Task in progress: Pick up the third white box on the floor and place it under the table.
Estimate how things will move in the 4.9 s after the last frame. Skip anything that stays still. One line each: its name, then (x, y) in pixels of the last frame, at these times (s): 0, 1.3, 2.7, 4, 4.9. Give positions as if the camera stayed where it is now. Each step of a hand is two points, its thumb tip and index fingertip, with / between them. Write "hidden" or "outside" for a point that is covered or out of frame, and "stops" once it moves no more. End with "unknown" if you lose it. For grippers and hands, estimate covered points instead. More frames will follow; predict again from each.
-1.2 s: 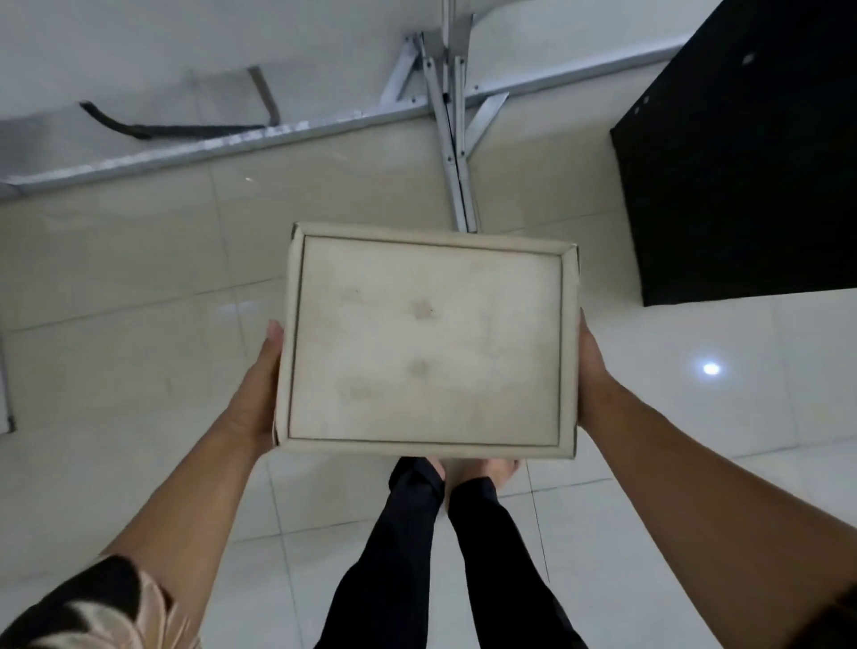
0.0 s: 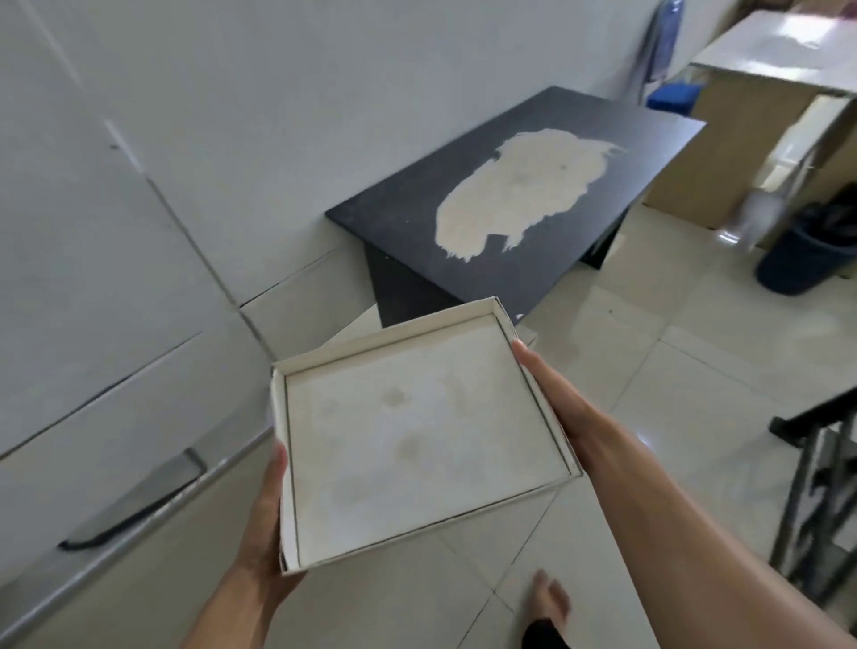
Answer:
shallow white cardboard box: (418, 435) (735, 267) (600, 346) (597, 338) (606, 337)
left hand: (286, 434)/(343, 438) (660, 251)/(669, 270) (576, 346)/(583, 351) (615, 355)/(596, 345) (568, 342)/(578, 324)
right hand: (517, 342)/(476, 377) (811, 239)/(769, 260) (623, 326)/(623, 332) (591, 319)/(589, 307) (635, 326)/(631, 325)

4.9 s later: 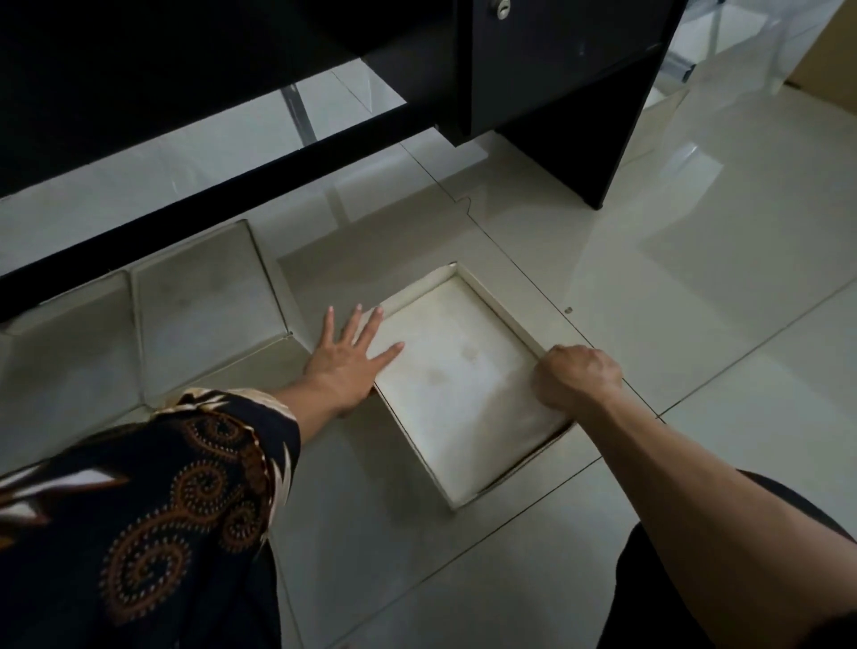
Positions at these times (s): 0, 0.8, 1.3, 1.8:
shallow white cardboard box: (465, 381) (415, 349) (373, 289) (334, 265)
left hand: (351, 370)/(403, 328) (431, 448)/(434, 397) (386, 372)/(383, 325) (313, 344)/(250, 310)
right hand: (561, 371)/(562, 364) (466, 344)/(519, 343) (389, 334)/(441, 293) (349, 296)/(381, 262)

